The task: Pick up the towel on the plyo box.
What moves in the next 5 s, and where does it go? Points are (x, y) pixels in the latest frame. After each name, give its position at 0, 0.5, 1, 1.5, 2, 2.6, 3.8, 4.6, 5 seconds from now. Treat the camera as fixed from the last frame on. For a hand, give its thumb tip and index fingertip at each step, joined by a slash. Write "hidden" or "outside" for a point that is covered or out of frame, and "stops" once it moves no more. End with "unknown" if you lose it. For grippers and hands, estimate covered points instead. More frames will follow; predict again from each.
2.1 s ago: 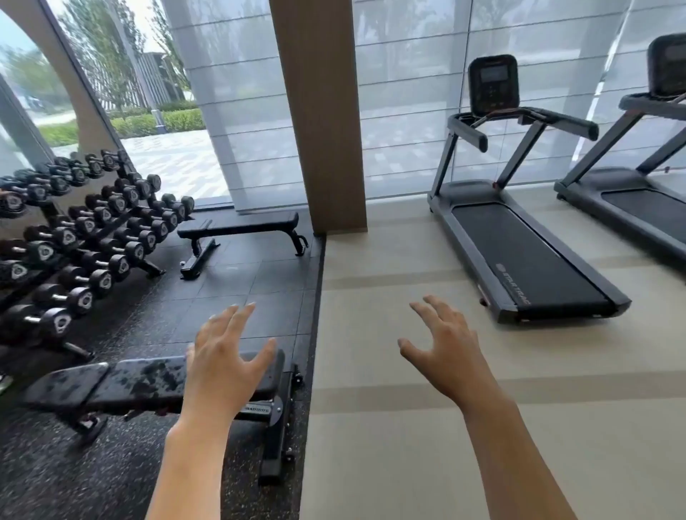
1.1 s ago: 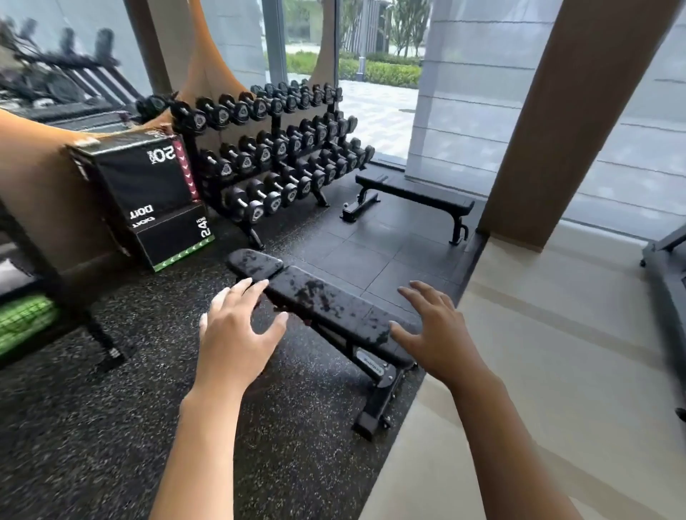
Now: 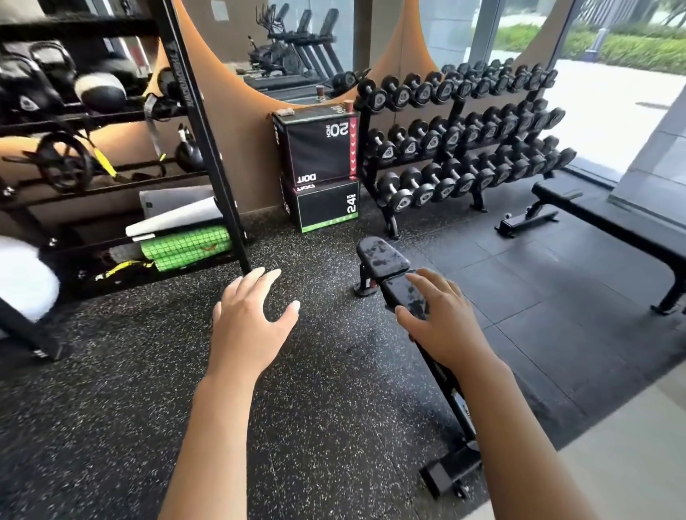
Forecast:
left hand: (295, 299)/(276, 267) (309, 265)/(291, 238) (245, 211)/(234, 190) (218, 183)/(212, 168) (249, 160)/(241, 147) (257, 134)/(251, 125) (267, 98)/(265, 95) (275, 89)/(274, 84) (273, 87)/(272, 83)
right hand: (397, 305)/(408, 271) (401, 270)/(408, 242) (316, 220)/(330, 197) (269, 185)/(284, 168) (288, 166)/(302, 156) (292, 140)/(303, 132) (295, 106)/(304, 102) (299, 96)/(306, 93) (294, 91)/(301, 88)

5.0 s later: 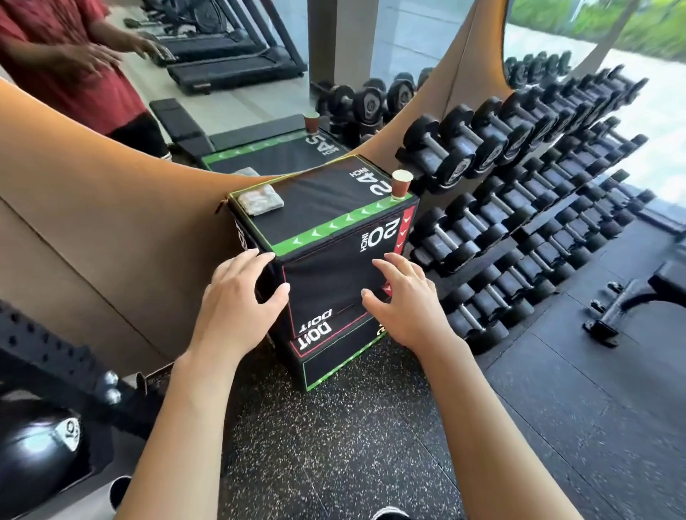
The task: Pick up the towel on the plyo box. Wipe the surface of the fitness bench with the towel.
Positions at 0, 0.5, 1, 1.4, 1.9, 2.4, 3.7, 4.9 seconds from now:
small white towel: (260, 201) (260, 201) (260, 201) (260, 201) (260, 201) (257, 200) (296, 231) (350, 228)
left hand: (282, 284)/(271, 253) (284, 231)/(272, 210) (269, 199)/(256, 182) (235, 188)/(229, 174) (231, 200)/(230, 189) (237, 212)/(237, 203) (277, 236)/(277, 225) (321, 226)/(328, 217)
right hand: (364, 289)/(377, 258) (342, 229)/(348, 208) (312, 199)/(313, 182) (268, 188)/(272, 174) (253, 199)/(258, 189) (253, 206)/(253, 201) (289, 236)/(287, 226) (345, 232)/(348, 223)

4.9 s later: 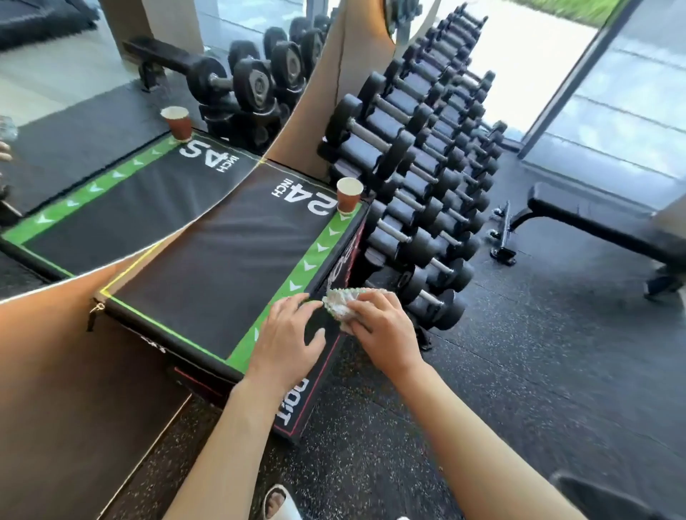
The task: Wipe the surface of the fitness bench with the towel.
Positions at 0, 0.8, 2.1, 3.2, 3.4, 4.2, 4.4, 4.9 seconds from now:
small white towel: (347, 305) (643, 396) outside outside outside outside outside outside
left hand: (320, 330)/(316, 305) (611, 407)/(608, 372) outside outside outside outside outside outside
right hand: (351, 320)/(350, 306) (663, 418)/(667, 404) outside outside outside outside outside outside

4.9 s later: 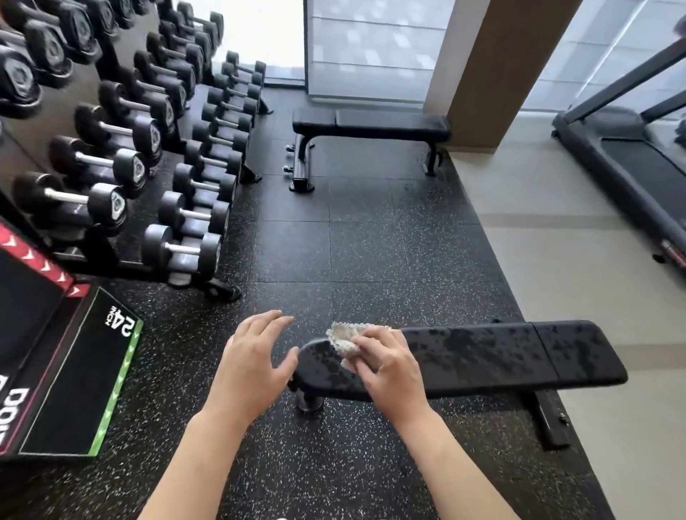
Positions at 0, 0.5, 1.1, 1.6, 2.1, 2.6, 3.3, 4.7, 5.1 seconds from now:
small white towel: (352, 341) (340, 351) (315, 375) (311, 382) (306, 361) (314, 381) (310, 361) (294, 374) (315, 354)
left hand: (295, 348)/(288, 318) (299, 355)/(294, 333) (296, 376)/(294, 358) (289, 381)/(292, 364) (291, 379)/(291, 360) (292, 379)/(293, 362) (296, 378)/(294, 365) (280, 375)/(281, 362) (288, 378)/(291, 366)
right hand: (353, 358)/(354, 339) (341, 363)/(341, 351) (315, 388)/(314, 379) (312, 390)/(312, 377) (306, 368)/(305, 362) (316, 391)/(315, 381) (313, 369)/(311, 361) (295, 381)/(293, 379) (319, 360)/(315, 354)

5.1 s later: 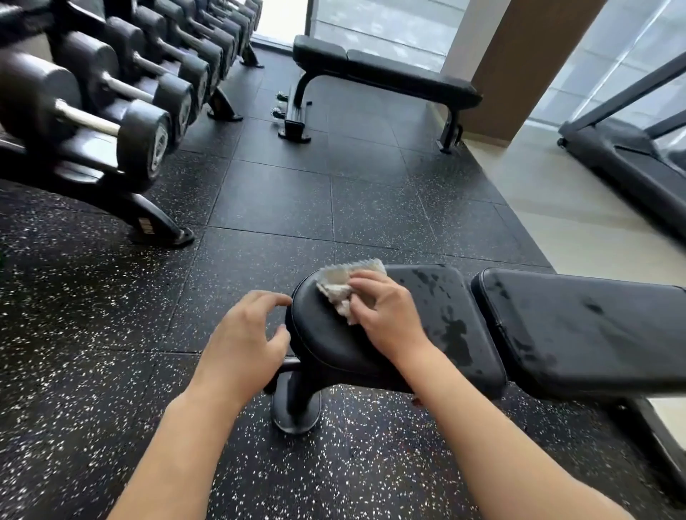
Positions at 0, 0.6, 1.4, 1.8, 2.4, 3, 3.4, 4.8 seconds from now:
small white towel: (345, 285) (348, 277) (339, 322) (392, 280) (401, 332) (382, 316) (349, 269) (348, 298)
left hand: (280, 328)/(290, 301) (291, 325)/(302, 299) (298, 321)/(306, 312) (351, 336)/(355, 321) (344, 318)/(347, 308) (322, 311)/(328, 300) (295, 317)/(303, 306) (297, 321)/(307, 315)
right hand: (353, 297)/(345, 285) (354, 289)/(346, 278) (342, 342)/(335, 336) (397, 291)/(390, 279) (412, 346)/(401, 334) (391, 336)/(381, 320) (349, 278)/(345, 265) (351, 315)/(343, 303)

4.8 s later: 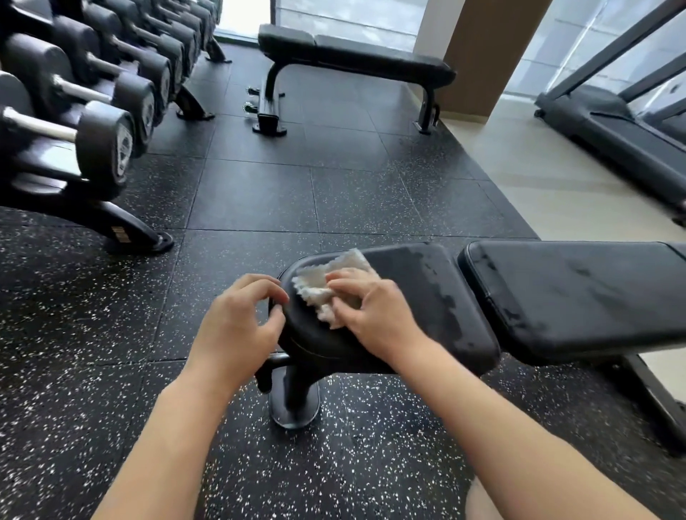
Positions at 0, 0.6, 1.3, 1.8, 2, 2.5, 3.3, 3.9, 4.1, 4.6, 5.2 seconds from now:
small white towel: (330, 284) (434, 266) (442, 281) (456, 320) (457, 323) (419, 253) (387, 244) (293, 291) (338, 317) (336, 318) (386, 303)
left hand: (279, 312)/(288, 305) (380, 330)/(387, 317) (374, 327)/(382, 318) (374, 327)/(381, 318) (372, 328)/(381, 317) (372, 327)/(383, 319) (353, 327)/(364, 316) (256, 302)/(267, 294) (274, 308)/(288, 296) (288, 295)/(305, 285) (315, 300)/(330, 296)
right hand: (335, 301)/(326, 289) (443, 276)/(435, 265) (453, 293)/(445, 281) (468, 340)/(457, 322) (470, 338)/(462, 323) (423, 268)/(415, 257) (396, 242)/(392, 238) (294, 315)/(281, 304) (356, 332)/(341, 323) (346, 342)/(331, 330) (384, 310)/(385, 295)

